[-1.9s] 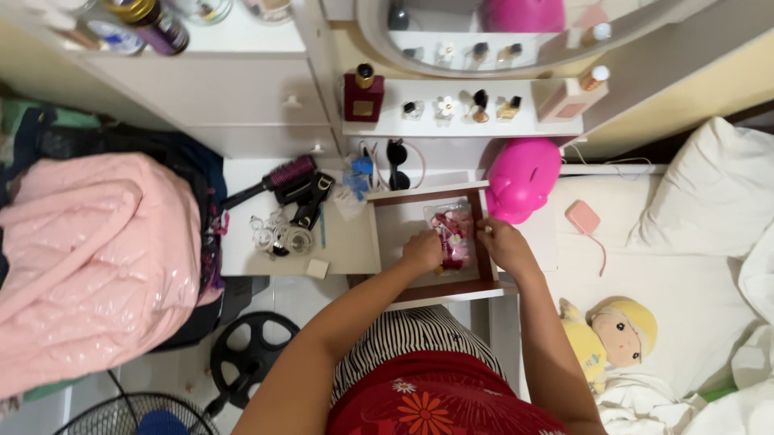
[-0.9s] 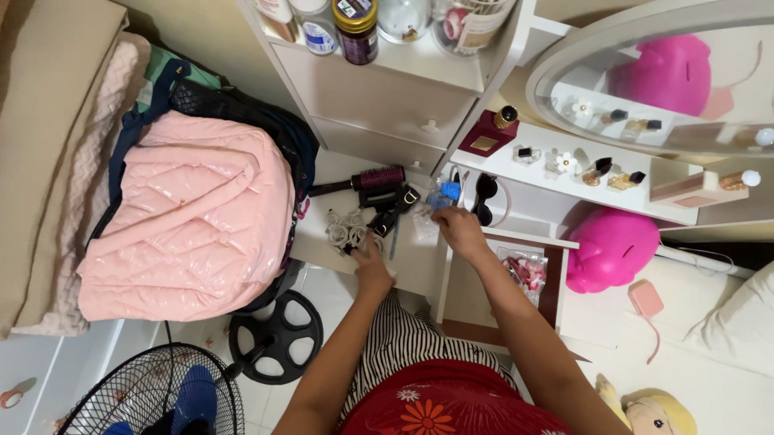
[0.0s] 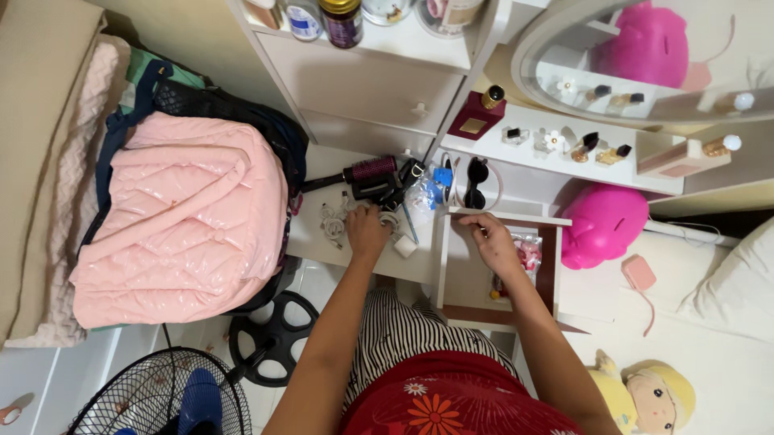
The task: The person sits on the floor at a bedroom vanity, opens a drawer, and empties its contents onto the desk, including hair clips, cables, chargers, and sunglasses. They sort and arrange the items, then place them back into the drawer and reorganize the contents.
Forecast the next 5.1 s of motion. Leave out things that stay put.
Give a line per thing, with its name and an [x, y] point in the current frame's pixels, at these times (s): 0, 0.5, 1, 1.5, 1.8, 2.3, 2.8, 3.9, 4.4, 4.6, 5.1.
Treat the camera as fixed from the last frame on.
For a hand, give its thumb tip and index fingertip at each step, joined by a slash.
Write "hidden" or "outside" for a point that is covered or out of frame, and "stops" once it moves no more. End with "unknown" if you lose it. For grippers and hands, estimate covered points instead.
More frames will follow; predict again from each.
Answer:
large coiled white cable: [388, 224] [419, 226] [473, 287] [460, 296] stops
coiled white cable: hidden hidden [362, 216] [362, 216] [362, 216] [370, 215] [362, 211] [457, 286] [459, 290] [460, 294] [454, 297]
left hand: [388, 222]/[378, 208] [420, 229]/[407, 215] [472, 284]/[465, 274] [464, 276]/[460, 276] [458, 274]/[453, 273] [378, 223]/[367, 212] [355, 208]/[352, 190] [439, 273]/[443, 267] [381, 242]/[380, 238] [351, 231]/[337, 219] [338, 225]/[330, 218]
right hand: [473, 229]/[463, 221] [467, 241]/[464, 224] [507, 279]/[503, 268] [490, 288]/[478, 275] [467, 283]/[463, 275] [456, 257]/[447, 247] [465, 236]/[460, 218] [454, 284]/[450, 278] [454, 294]/[455, 284] [463, 299]/[459, 285] [449, 290]/[451, 284]

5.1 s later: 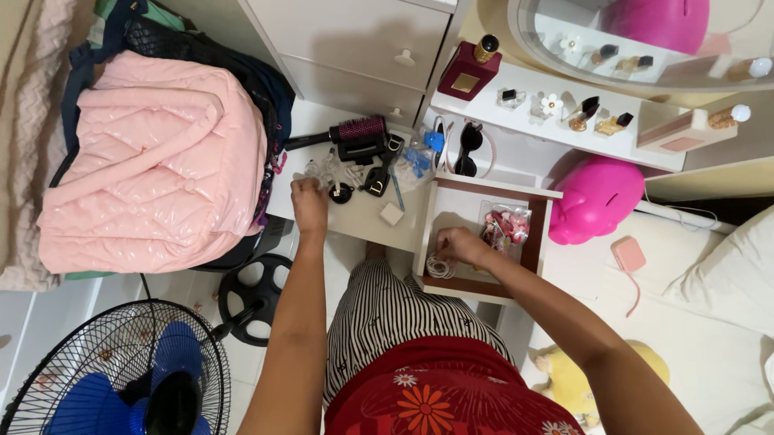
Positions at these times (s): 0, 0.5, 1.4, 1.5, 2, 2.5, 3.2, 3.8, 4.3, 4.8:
coiled white cable: [440, 266] [440, 262] [513, 232] [511, 230] [489, 217] [494, 214] [435, 199] [417, 183] [399, 197] [407, 189]
coiled white cable: [340, 173] [342, 180] [459, 263] [463, 266] stops
left hand: [325, 186]/[318, 178] [335, 183]/[333, 176] [470, 260]/[469, 257] [476, 260]/[478, 247] [476, 215]/[476, 207] [464, 224]/[464, 214] [420, 189]/[428, 196] [407, 181]/[414, 178] [395, 188]/[403, 201] [406, 183]/[414, 192]
right hand: [436, 259]/[439, 253] [444, 262]/[456, 263] [516, 231]/[515, 221] [516, 230]/[514, 225] [501, 211]/[496, 218] [511, 208]/[502, 212] [474, 202]/[470, 197] [417, 192]/[418, 185] [418, 202]/[417, 191] [413, 202]/[409, 192]

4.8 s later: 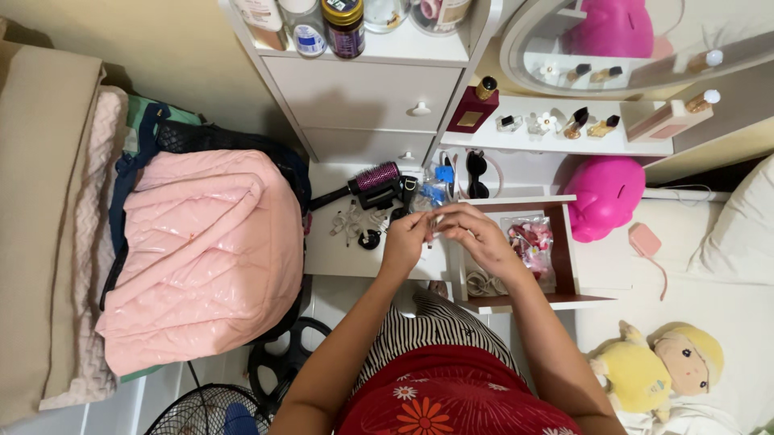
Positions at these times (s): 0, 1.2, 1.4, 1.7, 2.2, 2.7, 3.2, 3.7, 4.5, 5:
coiled white cable: [433, 222] [455, 230] [464, 241] [451, 227] [456, 234] [478, 229] [480, 239] [499, 283] stops
left hand: [430, 217]/[438, 224] [452, 220]/[448, 221] [462, 230]/[460, 231] [446, 213]/[444, 217] [456, 224]/[455, 221] [468, 237]/[470, 216] [469, 243]/[470, 227] [473, 269]/[469, 260] [389, 247]/[382, 244] [380, 252]/[372, 242]
right hand: [447, 231]/[440, 224] [470, 220]/[457, 213] [474, 210]/[470, 200] [477, 216]/[476, 211] [460, 232]/[468, 230] [477, 226]/[480, 215] [483, 249]/[483, 228] [502, 285]/[491, 277] [498, 281]/[493, 260] [468, 258]/[471, 243]

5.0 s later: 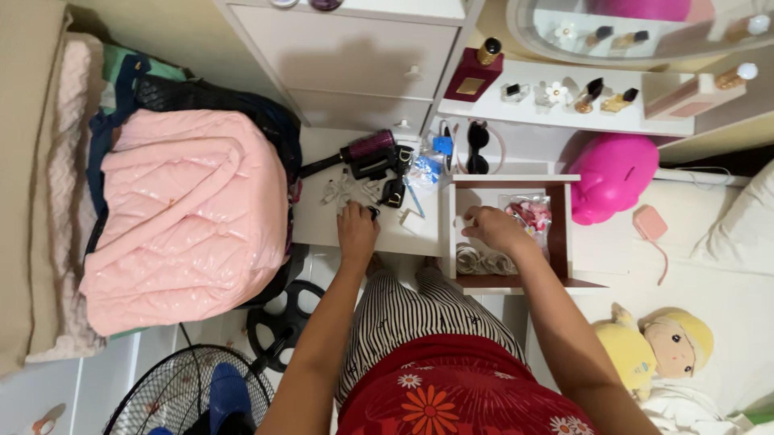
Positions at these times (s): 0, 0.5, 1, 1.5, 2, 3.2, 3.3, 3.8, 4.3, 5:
coiled black cable: [370, 214] [487, 247] [500, 263] [495, 264] stops
small white cable bundle: [370, 190] [370, 190] [370, 190] [370, 190] [370, 190] [370, 190] [369, 190] [365, 189] [409, 207] [446, 208]
left hand: [374, 221]/[367, 211] [473, 241]/[471, 240] [463, 247]/[460, 244] [448, 243]/[447, 240] [454, 249]/[455, 243] [425, 219]/[428, 214] [393, 203]/[394, 196] [369, 190]/[367, 185] [402, 202]/[399, 200] [388, 215]/[387, 209]
right hand: [463, 233]/[468, 217] [487, 254]/[479, 236] [491, 258]/[485, 252] [491, 258]/[489, 256] [489, 260]/[485, 254] [474, 257]/[482, 245] [464, 243]/[471, 232] [432, 222]/[433, 217] [425, 215]/[426, 197] [441, 212]/[441, 207]

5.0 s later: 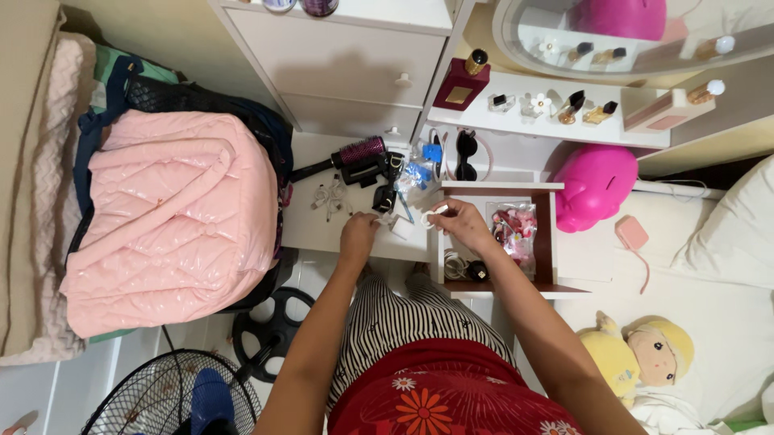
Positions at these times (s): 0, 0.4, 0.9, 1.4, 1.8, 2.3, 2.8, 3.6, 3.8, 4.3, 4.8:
small white cable bundle: [435, 214] [434, 217] [447, 217] [454, 245] [453, 265] [456, 266] [456, 266] [456, 266] [456, 266] [456, 266] hidden
small white cable bundle: [319, 197] [319, 197] [319, 197] [319, 197] [319, 197] [319, 197] [319, 204] [413, 210] [423, 213] [426, 221] [466, 260]
left hand: [378, 221]/[377, 215] [427, 219]/[431, 215] [443, 219]/[448, 217] [453, 254]/[452, 251] [438, 250]/[433, 250] [378, 216]/[374, 216] [324, 198]/[319, 195] [338, 201]/[328, 199] [334, 210]/[328, 210] [419, 218]/[420, 213] [438, 248]/[436, 246]
right hand: [430, 219]/[430, 213] [435, 219]/[437, 216] [451, 217]/[459, 213] [460, 250]/[458, 243] [457, 269]/[455, 265] [457, 250]/[461, 246] [418, 227]/[422, 225] [417, 209]/[414, 208] [427, 214]/[423, 209] [436, 227]/[431, 220] [476, 264]/[469, 256]

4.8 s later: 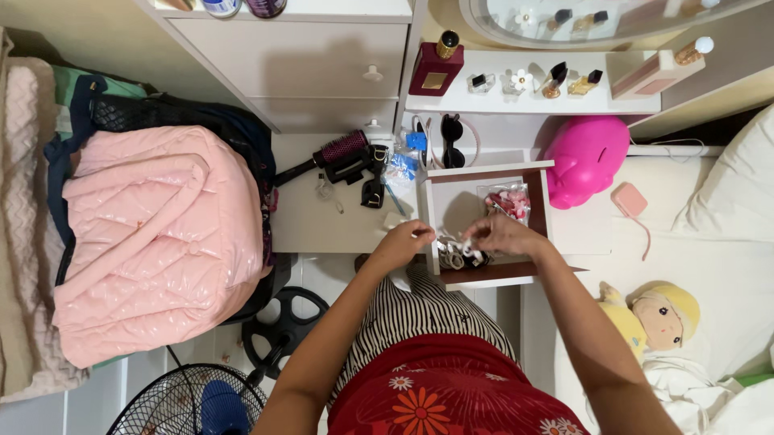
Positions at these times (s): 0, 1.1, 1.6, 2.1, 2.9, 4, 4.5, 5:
small white cable bundle: [461, 247] [450, 259] stops
short white cable: [327, 191] [327, 191] [327, 191] [319, 184] [387, 209] [427, 202] stops
left hand: [433, 236]/[431, 234] [446, 267]/[443, 258] [452, 259]/[451, 255] [332, 186]/[326, 184] [388, 203]/[393, 207] [419, 206]/[427, 205] [419, 197]/[426, 199] [408, 197]/[406, 195]
right hand: [472, 248]/[465, 240] [452, 255]/[454, 254] [456, 253]/[455, 247] [433, 219]/[438, 214] [401, 209]/[390, 182] [452, 167]/[446, 155] [430, 194]/[424, 179] [425, 199]/[419, 186]

